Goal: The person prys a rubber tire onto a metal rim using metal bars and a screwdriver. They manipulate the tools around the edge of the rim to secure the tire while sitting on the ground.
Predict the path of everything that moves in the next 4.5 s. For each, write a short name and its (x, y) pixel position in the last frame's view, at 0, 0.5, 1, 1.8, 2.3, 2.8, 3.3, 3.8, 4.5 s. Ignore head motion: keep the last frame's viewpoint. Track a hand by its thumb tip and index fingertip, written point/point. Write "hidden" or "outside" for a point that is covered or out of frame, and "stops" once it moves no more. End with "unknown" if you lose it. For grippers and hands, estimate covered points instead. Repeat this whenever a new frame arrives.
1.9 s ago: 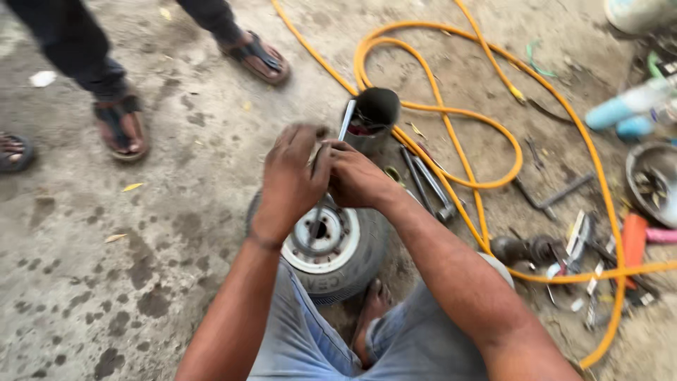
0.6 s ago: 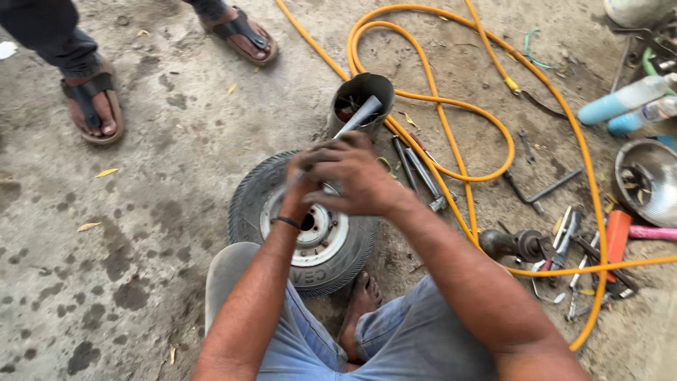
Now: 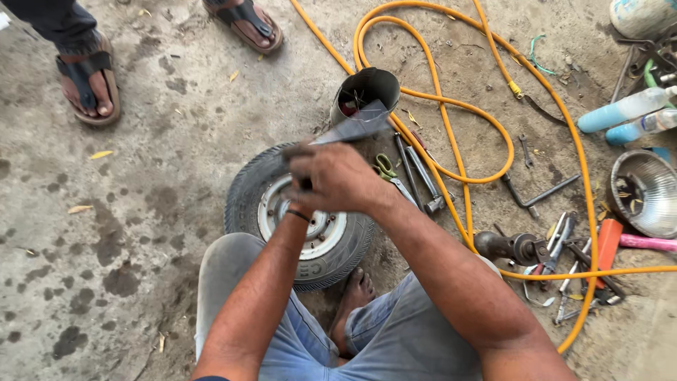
metal T-handle socket wrench: (305, 151) (322, 151) (344, 156) (330, 148) (326, 171) (342, 160) (306, 171) (310, 171) (319, 153)
left hand: (326, 148)/(328, 152) (322, 152)/(327, 152) (352, 166)/(344, 165) (336, 157)/(332, 171) (322, 179)/(317, 166) (269, 195)/(266, 196) (283, 214)/(284, 174) (290, 206)/(286, 189) (301, 166)/(290, 168)
right hand: (298, 200)/(313, 184) (302, 181)/(312, 166) (321, 160)/(333, 143) (348, 168)/(359, 169) (323, 176)/(326, 162) (338, 171)/(348, 165) (297, 181)/(301, 171) (308, 180)/(309, 164) (351, 155)/(354, 147)

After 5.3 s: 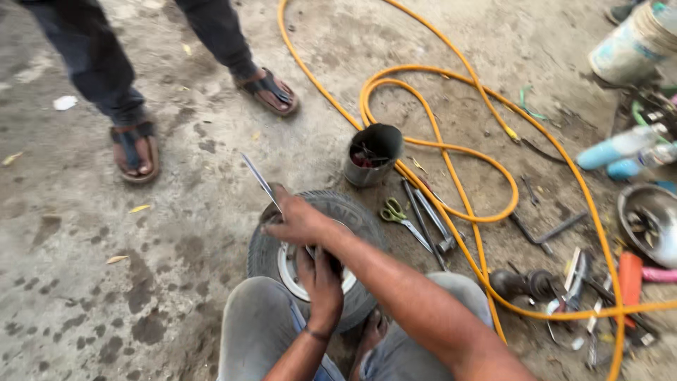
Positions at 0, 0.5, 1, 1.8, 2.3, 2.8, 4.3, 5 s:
metal T-handle socket wrench: (289, 219) (302, 199) (331, 186) (301, 192) (307, 187) (296, 162) (306, 226) (309, 182)
left hand: (322, 239)/(326, 236) (294, 177)/(284, 176) (312, 208)/(301, 205) (306, 181)/(260, 157) (311, 180)/(306, 181) (317, 168)/(296, 175) (318, 205)/(304, 208) (311, 179)/(307, 179)
right hand: (269, 223)/(277, 180) (318, 235)/(314, 209) (361, 161)/(358, 129) (398, 137)/(409, 136) (392, 238)/(415, 216) (405, 221)/(475, 175) (473, 131)/(448, 93) (472, 135)/(451, 99)

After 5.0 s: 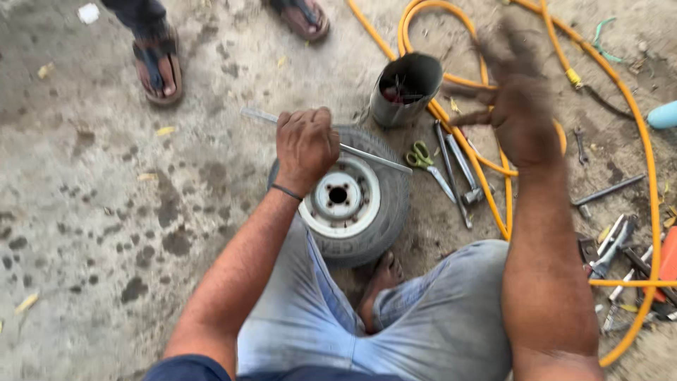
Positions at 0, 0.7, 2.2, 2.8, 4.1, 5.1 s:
metal T-handle socket wrench: (326, 142) (324, 168) (330, 167) (319, 162) (309, 165) (347, 171)
left hand: (328, 139)/(324, 139) (321, 173)/(312, 169) (328, 194)/(306, 150) (303, 203)/(271, 141) (302, 170)/(302, 127) (367, 159)/(364, 159)
right hand: (507, 95)/(490, 54) (327, 167)/(353, 178) (327, 170)/(310, 160) (318, 172)/(299, 148) (325, 180)/(299, 156) (345, 143)/(359, 142)

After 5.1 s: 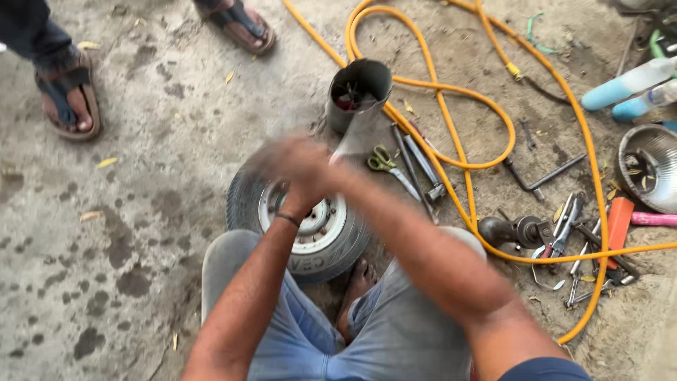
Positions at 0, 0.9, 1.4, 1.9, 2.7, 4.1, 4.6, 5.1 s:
metal T-handle socket wrench: (315, 169) (303, 169) (291, 151) (287, 147) (262, 191) (276, 217) (255, 191) (288, 199)
left hand: (336, 154)/(332, 153) (301, 159)/(310, 156) (255, 182)/(255, 164) (278, 185)/(273, 181) (242, 170)/(233, 169) (293, 271)/(273, 254) (249, 185)/(226, 179) (284, 251)/(276, 249)
right hand: (309, 141)/(324, 138) (291, 174)/(307, 169) (284, 155)/(295, 150) (271, 155)/(279, 150) (287, 215)/(289, 193) (265, 227)/(260, 207) (297, 221)/(279, 199) (313, 171)/(323, 131)

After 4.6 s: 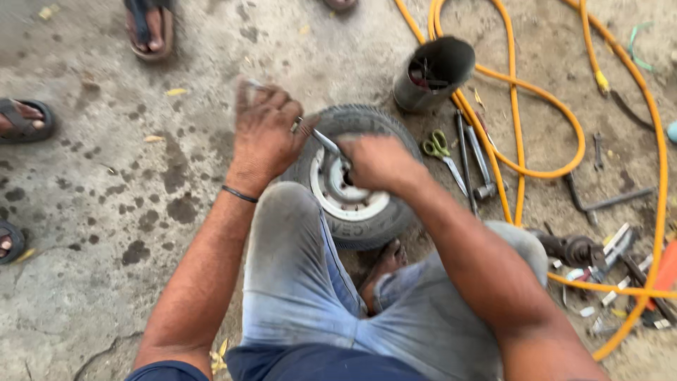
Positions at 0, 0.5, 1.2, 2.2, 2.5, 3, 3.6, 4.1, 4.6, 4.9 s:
metal T-handle socket wrench: (318, 137) (351, 153) (324, 155) (341, 156) (345, 167) (329, 161) (349, 154) (344, 162) (347, 143) (344, 166)
left hand: (316, 128)/(294, 116) (334, 203)/(324, 199) (312, 168)/(303, 153) (353, 223)/(325, 176) (347, 242)/(330, 215) (325, 133)/(306, 132) (340, 208)/(326, 204) (367, 134)/(356, 123) (325, 199)/(310, 201) (330, 197)/(316, 186)
right hand: (350, 178)/(337, 152) (381, 132)/(405, 93) (366, 170)/(349, 156) (343, 158)/(358, 135) (325, 166)/(355, 124) (368, 196)/(357, 179) (343, 150)/(375, 109) (351, 191)/(349, 145) (369, 123)/(401, 68) (328, 171)/(346, 140)

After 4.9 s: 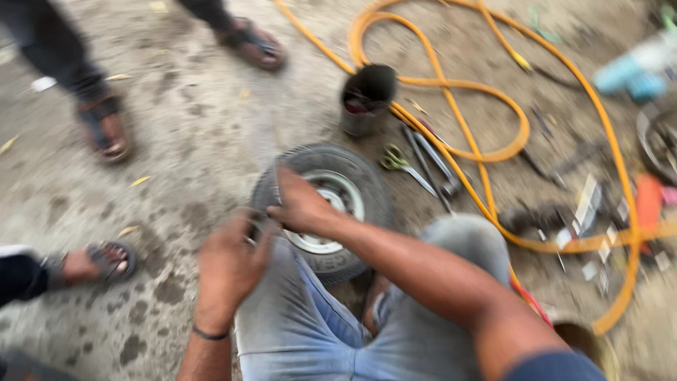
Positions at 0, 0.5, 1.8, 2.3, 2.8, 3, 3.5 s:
metal T-handle socket wrench: (275, 206) (282, 200) (278, 193) (270, 202) (295, 205) (294, 195) (320, 174)
left hand: (266, 239)/(252, 234) (289, 238)/(291, 241) (260, 218)/(241, 213) (275, 231)/(261, 223) (292, 219)/(295, 191) (314, 208)/(307, 194) (312, 194)/(314, 199)
right hand: (266, 217)/(274, 184) (289, 175)/(262, 154) (299, 178)/(288, 166) (266, 214)/(271, 187) (304, 156)/(319, 118) (239, 190)/(235, 136) (318, 178)/(340, 178)

